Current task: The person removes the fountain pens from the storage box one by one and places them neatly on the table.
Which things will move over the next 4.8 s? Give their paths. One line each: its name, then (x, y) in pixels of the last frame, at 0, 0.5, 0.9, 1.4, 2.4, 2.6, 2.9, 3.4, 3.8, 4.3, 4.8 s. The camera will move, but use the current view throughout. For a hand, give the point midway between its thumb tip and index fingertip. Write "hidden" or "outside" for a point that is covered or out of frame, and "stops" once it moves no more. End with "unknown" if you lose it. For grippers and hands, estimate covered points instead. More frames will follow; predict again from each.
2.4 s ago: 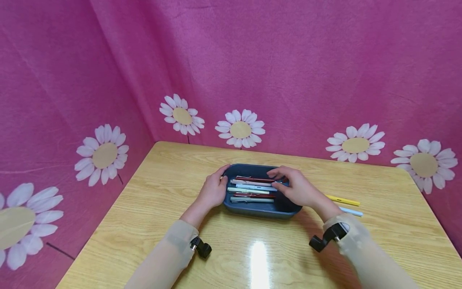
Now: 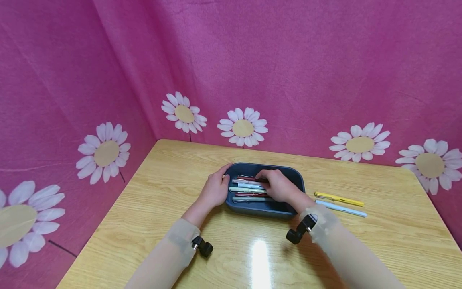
pale pink fountain pen: (253, 182) (253, 183) (253, 182) (254, 180) (259, 166) (260, 166) (263, 172) (267, 175) (279, 176) (297, 178) (313, 184)
right hand: (261, 180) (261, 180) (261, 181) (265, 180) (265, 168) (266, 168) (270, 173) (275, 176) (286, 178) (302, 180) (318, 187)

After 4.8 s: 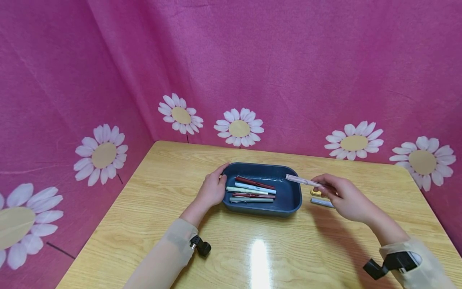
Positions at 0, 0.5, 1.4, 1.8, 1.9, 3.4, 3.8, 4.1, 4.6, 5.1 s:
pale pink fountain pen: (308, 182) (324, 190) (336, 202) (338, 208) (338, 209) (336, 211) stops
right hand: (313, 185) (325, 191) (336, 202) (338, 207) (337, 208) (335, 206) (323, 195) (312, 190) (294, 183) (278, 178)

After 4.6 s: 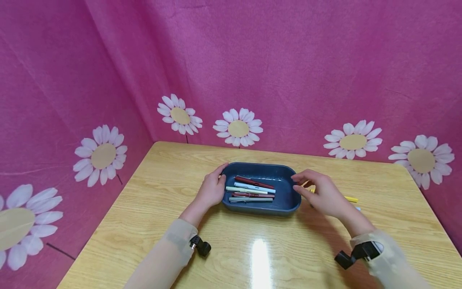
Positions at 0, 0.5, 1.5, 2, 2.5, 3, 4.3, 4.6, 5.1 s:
dark red fountain pen: (256, 182) (256, 182) (256, 182) (256, 182) (253, 183) (253, 182) (260, 176) (265, 177) (276, 182)
right hand: (293, 182) (277, 177) (259, 178) (257, 180) (255, 182) (256, 182) (263, 176) (268, 179) (279, 183)

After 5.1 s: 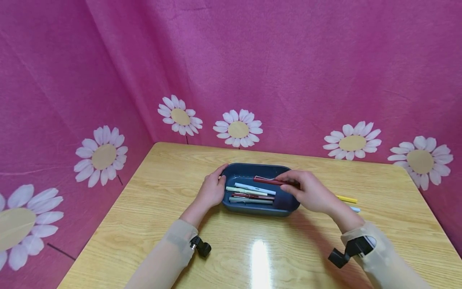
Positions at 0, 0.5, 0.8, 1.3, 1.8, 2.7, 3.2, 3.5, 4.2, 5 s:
dark red fountain pen: (276, 182) (291, 186) (304, 190) (326, 199) (338, 204) (339, 219) (338, 219) (340, 219) (340, 219) (326, 215)
right hand: (279, 183) (293, 186) (304, 191) (323, 200) (336, 206) (335, 217) (335, 218) (336, 219) (337, 220) (332, 212)

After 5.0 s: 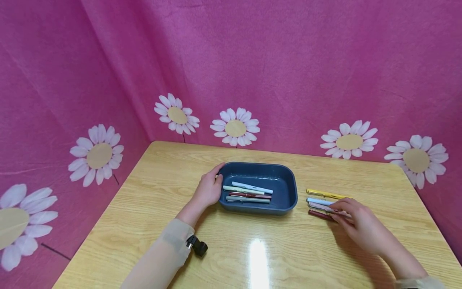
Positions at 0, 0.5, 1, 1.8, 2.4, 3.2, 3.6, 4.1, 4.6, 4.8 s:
right hand: (329, 211) (314, 197) (303, 191) (282, 185) (269, 183) (257, 180) (255, 183) stops

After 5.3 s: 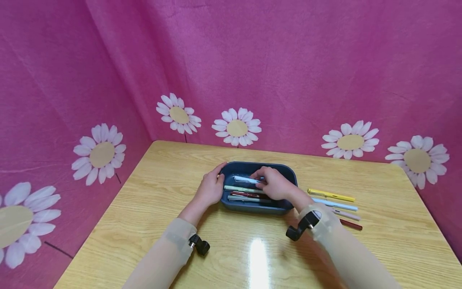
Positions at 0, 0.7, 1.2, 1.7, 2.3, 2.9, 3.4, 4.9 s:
light blue fountain pen: (254, 181) (256, 181) (260, 187) (274, 192) (293, 199) (314, 208) (329, 215) (337, 227)
right hand: (256, 180) (257, 181) (262, 187) (275, 193) (292, 200) (311, 209) (325, 214) (335, 225)

